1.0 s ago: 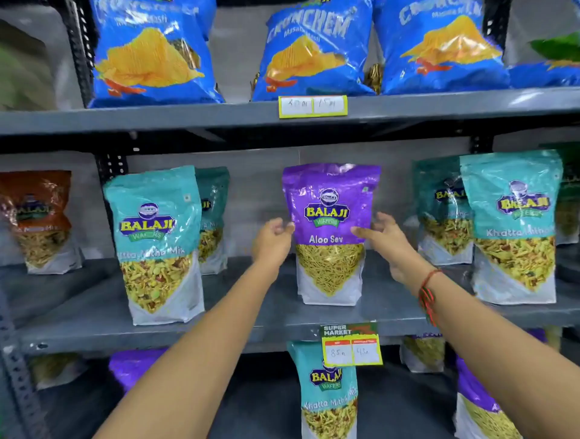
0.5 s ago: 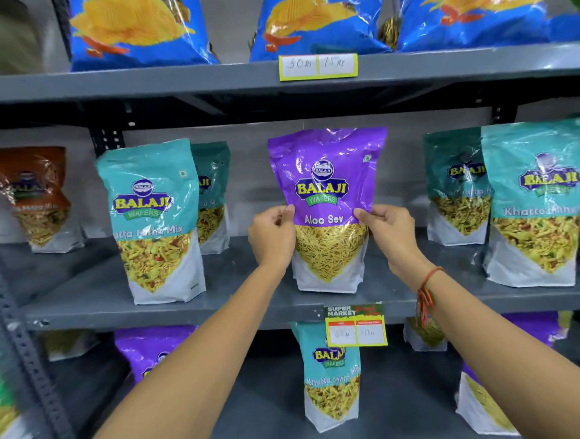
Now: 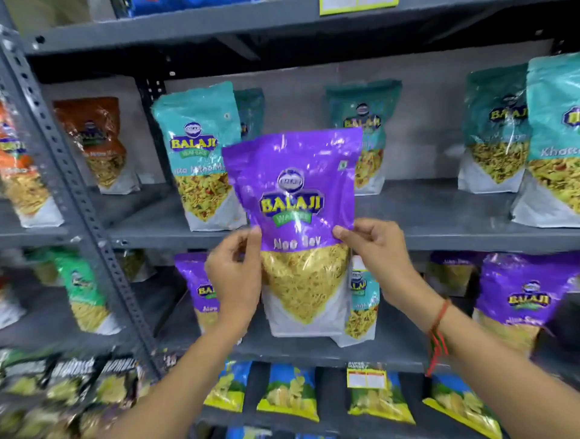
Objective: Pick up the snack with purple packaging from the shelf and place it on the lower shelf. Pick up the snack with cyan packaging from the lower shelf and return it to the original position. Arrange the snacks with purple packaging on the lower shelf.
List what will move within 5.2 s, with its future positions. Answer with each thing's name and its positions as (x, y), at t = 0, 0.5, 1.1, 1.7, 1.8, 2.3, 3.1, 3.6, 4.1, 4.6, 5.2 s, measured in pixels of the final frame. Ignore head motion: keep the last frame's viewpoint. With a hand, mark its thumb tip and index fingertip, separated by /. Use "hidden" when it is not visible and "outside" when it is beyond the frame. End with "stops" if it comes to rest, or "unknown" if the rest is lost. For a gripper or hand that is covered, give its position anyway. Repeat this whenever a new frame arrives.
purple Balaji Aloo Sev pouch: (299, 237) (284, 312) (284, 304) (287, 296) stops
cyan Balaji Khatta Mitha Mix pouch: (361, 300) (361, 300) (361, 300) (353, 302) (353, 301) (370, 338) (358, 157) (343, 164) (346, 162) (372, 158) (374, 152)
left hand: (255, 230)/(263, 234) (257, 307)/(261, 315) (263, 304)/(259, 303) (334, 295)/(333, 297) (333, 294)/(335, 299) (346, 330)/(351, 344) (321, 141)/(334, 148) (319, 149)/(324, 156) (337, 220)/(320, 206) (363, 216)/(341, 201) (276, 268)/(271, 260)
right hand: (333, 230)/(330, 237) (305, 309)/(310, 319) (306, 306)/(307, 311) (379, 295)/(380, 294) (378, 296)/(378, 300) (399, 326)/(406, 348) (402, 137)/(403, 163) (378, 151)/(371, 158) (356, 224)/(361, 189) (381, 222)/(385, 191) (329, 280)/(334, 263)

